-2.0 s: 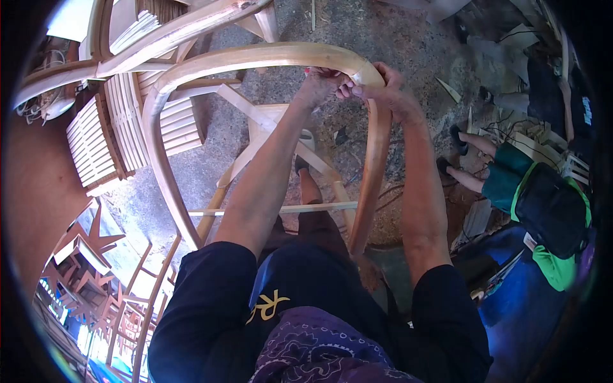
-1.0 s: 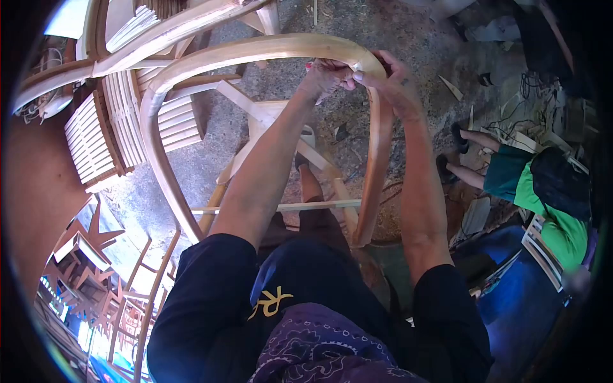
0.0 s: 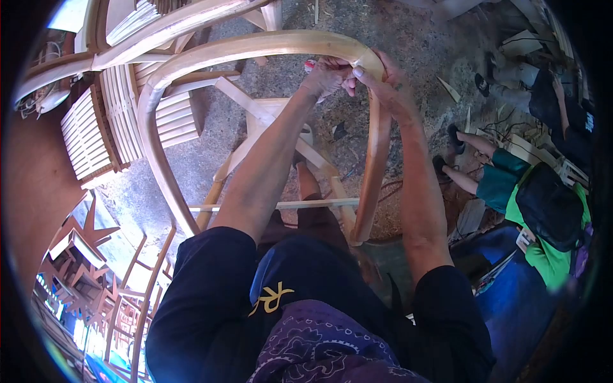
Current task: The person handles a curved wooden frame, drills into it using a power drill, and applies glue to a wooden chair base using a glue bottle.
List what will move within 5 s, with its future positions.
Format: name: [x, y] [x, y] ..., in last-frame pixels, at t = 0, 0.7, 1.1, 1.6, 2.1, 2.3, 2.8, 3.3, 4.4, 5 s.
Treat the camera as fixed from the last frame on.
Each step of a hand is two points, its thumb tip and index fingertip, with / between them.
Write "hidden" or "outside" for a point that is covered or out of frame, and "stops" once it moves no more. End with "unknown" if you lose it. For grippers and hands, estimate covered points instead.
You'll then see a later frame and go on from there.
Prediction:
curved U-shaped wooden frame: [271, 43] [273, 42] [275, 43] [269, 43] [261, 42] [258, 43] [259, 43] [259, 43] [262, 42] [249, 48]
left hand: [361, 71]/[363, 67] [359, 70]/[362, 67] [359, 71]/[362, 68] [361, 72]/[366, 64] [360, 75]/[367, 68] [361, 73]/[365, 70] [361, 73]/[360, 73] [361, 73]/[364, 70] [359, 75]/[365, 66] [158, 89]/[136, 76]
right hand: [358, 70]/[363, 52] [364, 78]/[369, 66] [366, 77]/[367, 67] [362, 70]/[368, 67] [364, 71]/[369, 65] [367, 74]/[370, 65] [378, 78]/[372, 72] [380, 81]/[372, 71] [376, 74]/[376, 66] [375, 66]/[373, 57]

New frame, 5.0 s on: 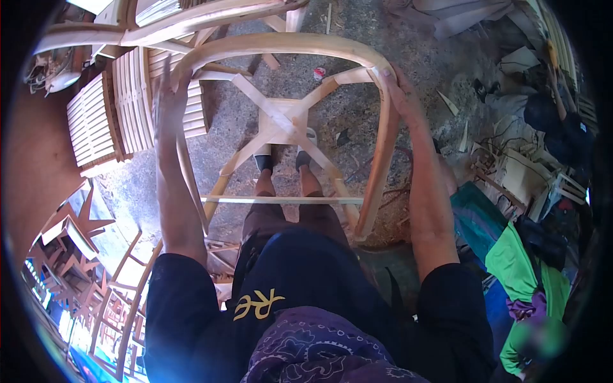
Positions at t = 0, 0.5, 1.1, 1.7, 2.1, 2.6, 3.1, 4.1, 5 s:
curved U-shaped wooden frame: [283, 43] [281, 42] [274, 44] [270, 39] [279, 22] [311, 12] [385, 144] [338, 247] [352, 285]
short wooden dowel: hidden hidden hidden hidden hidden hidden [522, 158] [421, 243] [402, 291]
left hand: [192, 68]/[170, 54] [188, 70]/[180, 57] [191, 76]/[181, 63] [171, 78]/[177, 76] [157, 69]/[168, 67] [149, 76]/[151, 67] [126, 146]/[114, 109] [278, 245]/[319, 195] [326, 259]/[332, 248]
right hand: [387, 70]/[384, 64] [391, 62]/[398, 57] [375, 30]/[373, 44] [398, 67]/[391, 71] [417, 60]/[400, 69] [473, 108]/[440, 98] [501, 231]/[507, 174] [403, 276]/[422, 255] [411, 288]/[401, 282]

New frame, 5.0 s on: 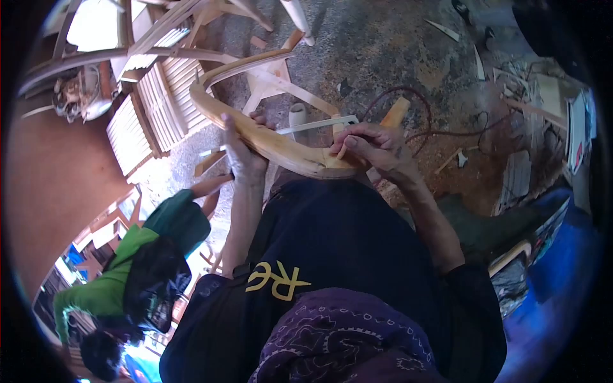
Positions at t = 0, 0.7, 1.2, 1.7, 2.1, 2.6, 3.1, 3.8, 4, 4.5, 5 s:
curved U-shaped wooden frame: [261, 140] [210, 137] [226, 137] [403, 159] [398, 149] [418, 108] [514, 140] [528, 202] [530, 183] [522, 175] [519, 181]
short wooden dowel: [197, 75] [157, 81] [160, 33] [397, 4] [394, 3] outside [574, 114] [586, 194] [583, 179] [570, 169] [575, 172]
left hand: [228, 114]/[249, 115] [227, 121]/[231, 122] [246, 121]/[245, 97] [425, 161]/[420, 141] [424, 156]/[423, 141] [426, 116]/[434, 114] [510, 167]/[510, 145] [521, 211]/[520, 205] [518, 199]/[522, 182] [516, 182]/[515, 180] [505, 206]/[501, 198]
right hand: [348, 140]/[337, 139] [294, 151]/[293, 154] [347, 206]/[334, 205] [473, 243]/[468, 239] [488, 219]/[484, 217] [489, 215]/[493, 208] [514, 247]/[517, 244] [531, 286]/[532, 284] [485, 289]/[485, 290] [429, 296]/[432, 295] [460, 278]/[461, 284]

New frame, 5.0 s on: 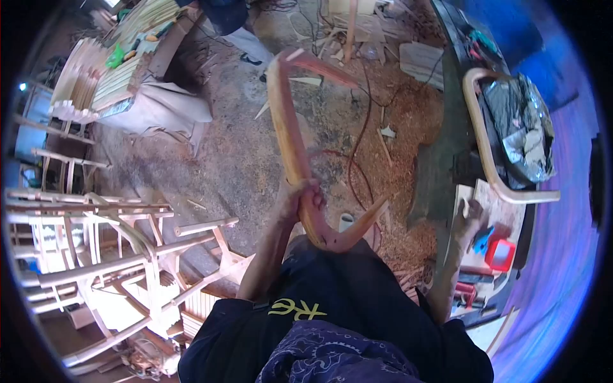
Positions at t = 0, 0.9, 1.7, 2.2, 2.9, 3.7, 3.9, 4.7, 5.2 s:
curved U-shaped wooden frame: [294, 158] [289, 155] [282, 166] [267, 172] [144, 165] [104, 105] [103, 102] [115, 60] [129, 60]
left hand: [313, 181]/[313, 179] [307, 198]/[288, 173] [296, 169]/[296, 175] [283, 172]/[277, 167] [145, 158]/[147, 154] [97, 103]/[100, 103] [98, 103]/[100, 100] [112, 59]/[113, 60] [107, 90]/[107, 95]
right hand: [461, 202]/[470, 201] [329, 102]/[331, 95] [477, 236]/[480, 235] [469, 243]/[476, 240] [316, 128]/[319, 127] [182, 45]/[186, 46] [152, 32]/[155, 42] [147, 14]/[150, 14] [141, 26]/[144, 26]

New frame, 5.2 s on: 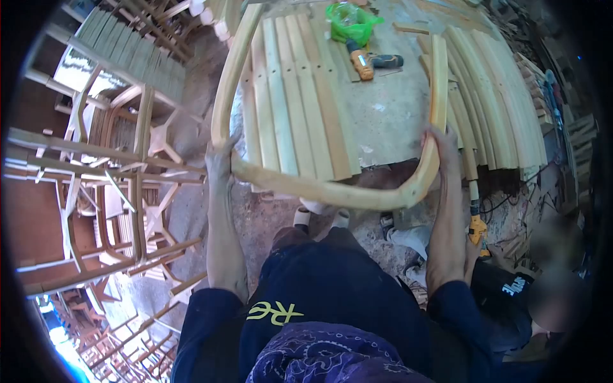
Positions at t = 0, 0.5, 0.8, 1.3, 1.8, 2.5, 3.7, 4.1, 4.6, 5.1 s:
curved U-shaped wooden frame: [311, 190] [282, 155] [270, 144] [260, 128] [259, 119] [287, 126] [287, 126] [274, 131] [259, 120] [243, 113]
large orange corded power drill: [476, 228] [476, 228] [476, 228] [476, 228] [476, 228] [447, 225] [433, 219] [437, 222] [475, 210] [456, 186]
left hand: [235, 136]/[229, 137] [219, 110]/[216, 110] [228, 89]/[222, 87] [254, 94]/[227, 73] [264, 96]/[233, 74] [438, 222]/[442, 227] [360, 206]/[356, 162] [340, 199]/[336, 151] [307, 176]/[307, 150] [288, 170]/[292, 144]
right hand: [428, 126]/[431, 123] [388, 98]/[391, 100] [383, 119]/[388, 122] [368, 131]/[371, 133] [427, 226]/[443, 222] [477, 260]/[487, 233] [454, 249]/[458, 234] [466, 265]/[471, 252] [498, 271]/[525, 235] [438, 209]/[480, 150]

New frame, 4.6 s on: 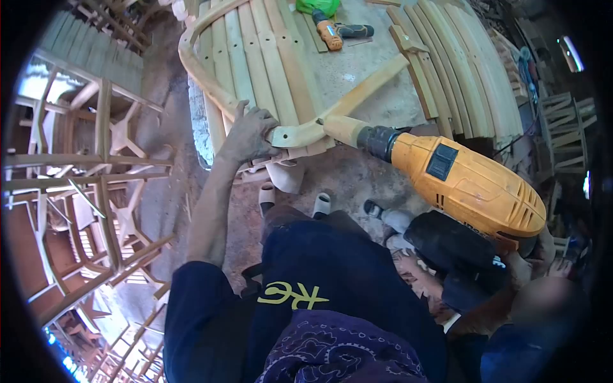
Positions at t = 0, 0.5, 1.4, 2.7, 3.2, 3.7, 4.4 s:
curved U-shaped wooden frame: [220, 99] [202, 92] [192, 91] [190, 92] [192, 89] [191, 88] hidden
large orange corded power drill: [460, 182] [363, 120] [331, 97] [317, 93] [312, 89] [312, 76] [327, 68]
left hand: [278, 156]/[276, 128] [257, 152]/[259, 122] stops
right hand: [499, 247]/[523, 210] [452, 191]/[487, 122] [424, 139]/[458, 67] [420, 119]/[395, 28] [406, 114]/[412, 29] [396, 86]/[422, 16] [405, 59]/[396, 4]

